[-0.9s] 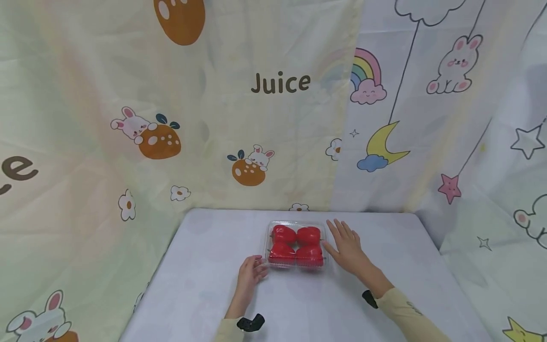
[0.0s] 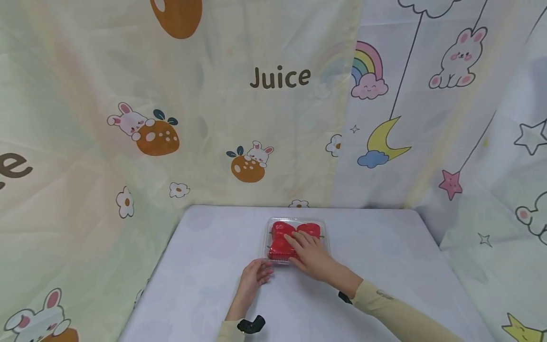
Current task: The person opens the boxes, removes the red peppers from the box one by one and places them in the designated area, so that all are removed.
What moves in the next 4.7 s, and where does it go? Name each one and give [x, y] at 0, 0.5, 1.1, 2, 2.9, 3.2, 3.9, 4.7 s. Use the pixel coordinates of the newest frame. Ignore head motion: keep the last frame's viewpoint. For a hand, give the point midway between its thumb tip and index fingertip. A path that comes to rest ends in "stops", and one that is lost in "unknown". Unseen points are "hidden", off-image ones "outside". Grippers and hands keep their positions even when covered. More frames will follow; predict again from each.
right hand: [290, 252] [276, 263] [266, 270] [266, 271] [264, 272] [266, 271] [268, 266] [269, 266]

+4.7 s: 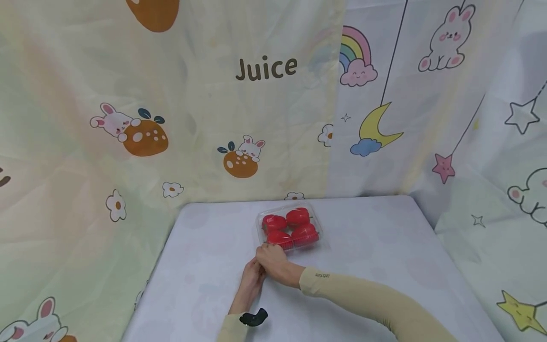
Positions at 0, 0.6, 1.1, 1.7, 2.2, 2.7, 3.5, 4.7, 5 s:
clear plastic clamshell box: [289, 229] [290, 230] [290, 232] [289, 232] [289, 232] [288, 232] [287, 242] [285, 252] [284, 253]
red bell pepper: [298, 217] [302, 220] [304, 219] [304, 219] [304, 219] [298, 222] [300, 238] [297, 247] [297, 247]
red bell pepper: [305, 235] [306, 238] [305, 239] [305, 239] [305, 239] [303, 241] [299, 260] [299, 271] [298, 271]
left hand: [267, 257] [267, 255] [264, 257] [264, 259] [264, 258] [263, 259] [256, 270] [253, 286] [252, 286]
right hand: [266, 261] [261, 249] [261, 232] [278, 214] [303, 204] [315, 193] [317, 184] [314, 218] [314, 220]

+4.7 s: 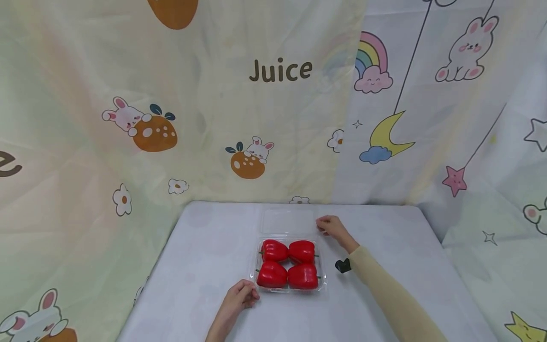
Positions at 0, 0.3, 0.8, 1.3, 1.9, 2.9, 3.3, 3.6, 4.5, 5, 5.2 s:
right hand: [320, 223] [319, 225] [320, 226] [319, 228] [322, 230] [319, 231] [311, 235] [307, 240] [297, 253] [296, 257] [296, 259]

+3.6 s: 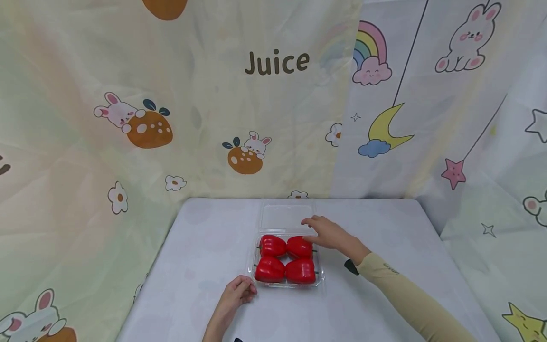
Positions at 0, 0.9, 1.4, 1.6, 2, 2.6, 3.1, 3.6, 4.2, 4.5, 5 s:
right hand: [305, 236] [296, 249] [295, 252] [295, 254] [296, 254] [296, 254] [295, 252] [294, 250] [299, 254] stops

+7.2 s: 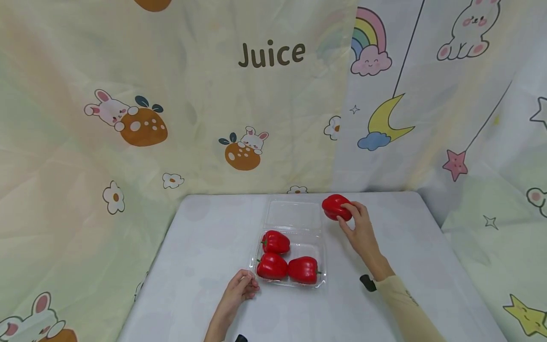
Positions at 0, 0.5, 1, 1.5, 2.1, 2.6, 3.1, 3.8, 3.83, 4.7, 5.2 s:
red bell pepper: [337, 207] [348, 208] [349, 214] [349, 219] stops
right hand: [343, 214] [353, 213] [354, 216] [355, 224] [357, 229] [356, 229] [350, 218] [303, 247] [301, 250] [293, 284] [295, 285]

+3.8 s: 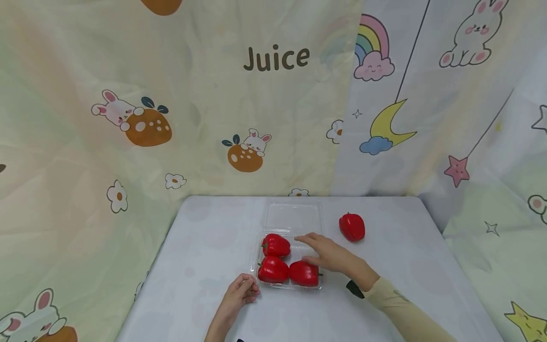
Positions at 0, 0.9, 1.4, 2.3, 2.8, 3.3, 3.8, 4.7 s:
right hand: [302, 252] [294, 286] [296, 287] [296, 290] [297, 289] [298, 284] [301, 281] [302, 281]

